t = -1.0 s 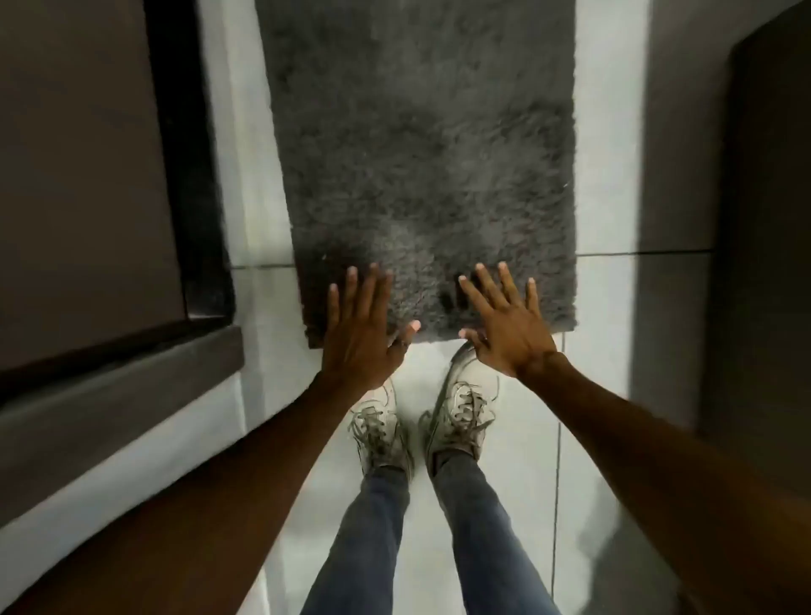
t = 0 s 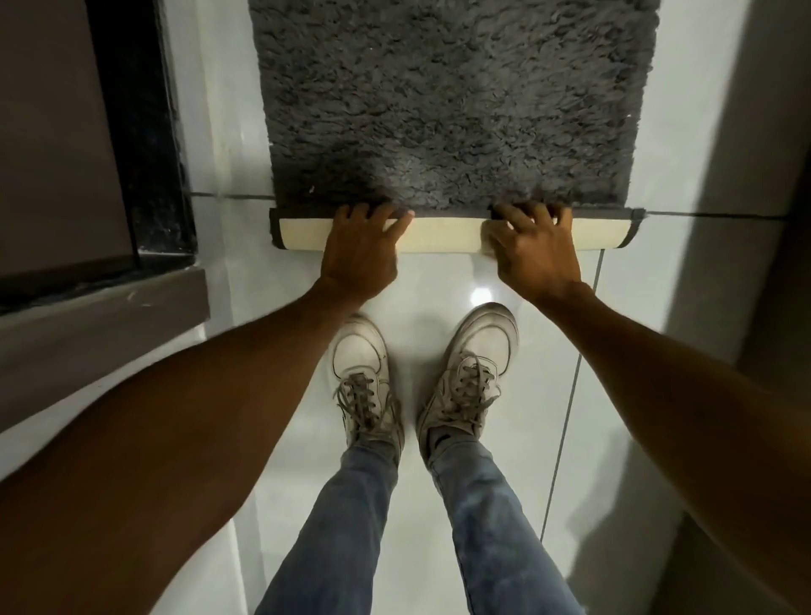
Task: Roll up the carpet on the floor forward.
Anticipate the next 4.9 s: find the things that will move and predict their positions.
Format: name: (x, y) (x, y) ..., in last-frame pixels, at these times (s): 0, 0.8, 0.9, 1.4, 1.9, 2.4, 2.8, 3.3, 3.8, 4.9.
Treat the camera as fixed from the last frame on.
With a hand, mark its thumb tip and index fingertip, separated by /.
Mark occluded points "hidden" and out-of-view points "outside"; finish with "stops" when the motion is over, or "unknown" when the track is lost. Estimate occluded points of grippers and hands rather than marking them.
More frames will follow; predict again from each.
gray shaggy carpet with cream backing: (454, 124) (456, 103) (455, 100) (456, 99) (460, 86) (462, 94) (464, 87) (464, 78) (466, 84) (471, 91)
left hand: (388, 244)/(402, 210) (386, 205)/(405, 189) (384, 219)/(410, 197) (423, 201)/(423, 146) (435, 237)/(426, 190) (448, 224)/(434, 155) (432, 212)/(431, 156) (442, 178)/(433, 156) (439, 203)/(437, 123) (450, 211)/(440, 110)
right hand: (502, 240)/(496, 223) (515, 186)/(508, 174) (513, 207)/(500, 189) (492, 197)/(487, 148) (489, 230)/(478, 199) (453, 218)/(485, 148) (472, 205)/(476, 154) (487, 174)/(489, 162) (458, 198)/(470, 131) (462, 211)/(482, 107)

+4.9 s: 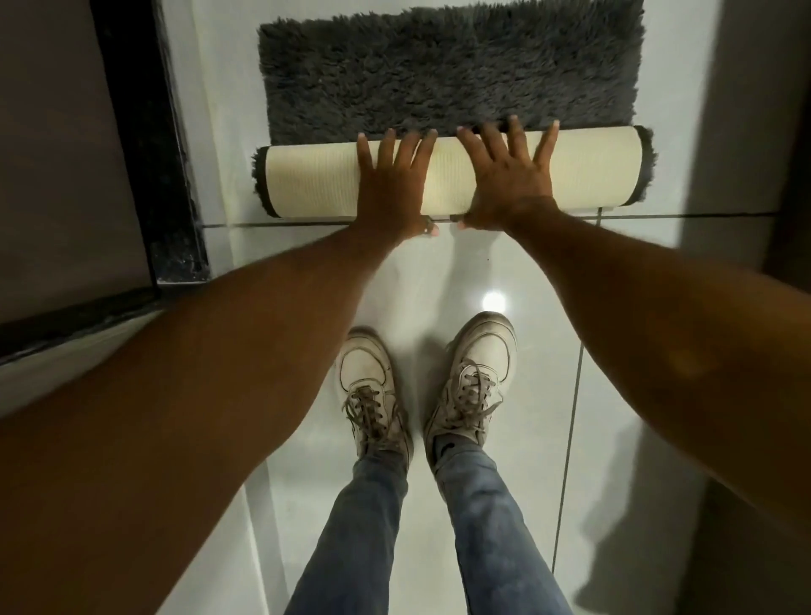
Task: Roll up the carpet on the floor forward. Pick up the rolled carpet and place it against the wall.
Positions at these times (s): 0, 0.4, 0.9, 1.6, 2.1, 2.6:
gray shaggy carpet with cream backing: (454, 117) (457, 211) (470, 236) (482, 210) outside hidden
left hand: (441, 228)/(426, 136) (432, 296)/(435, 224) (454, 305)/(452, 231) (455, 252)/(450, 186) outside unknown
right hand: (452, 227)/(465, 130) (462, 301)/(469, 228) (477, 278)/(493, 232) (499, 195)/(496, 213) unknown

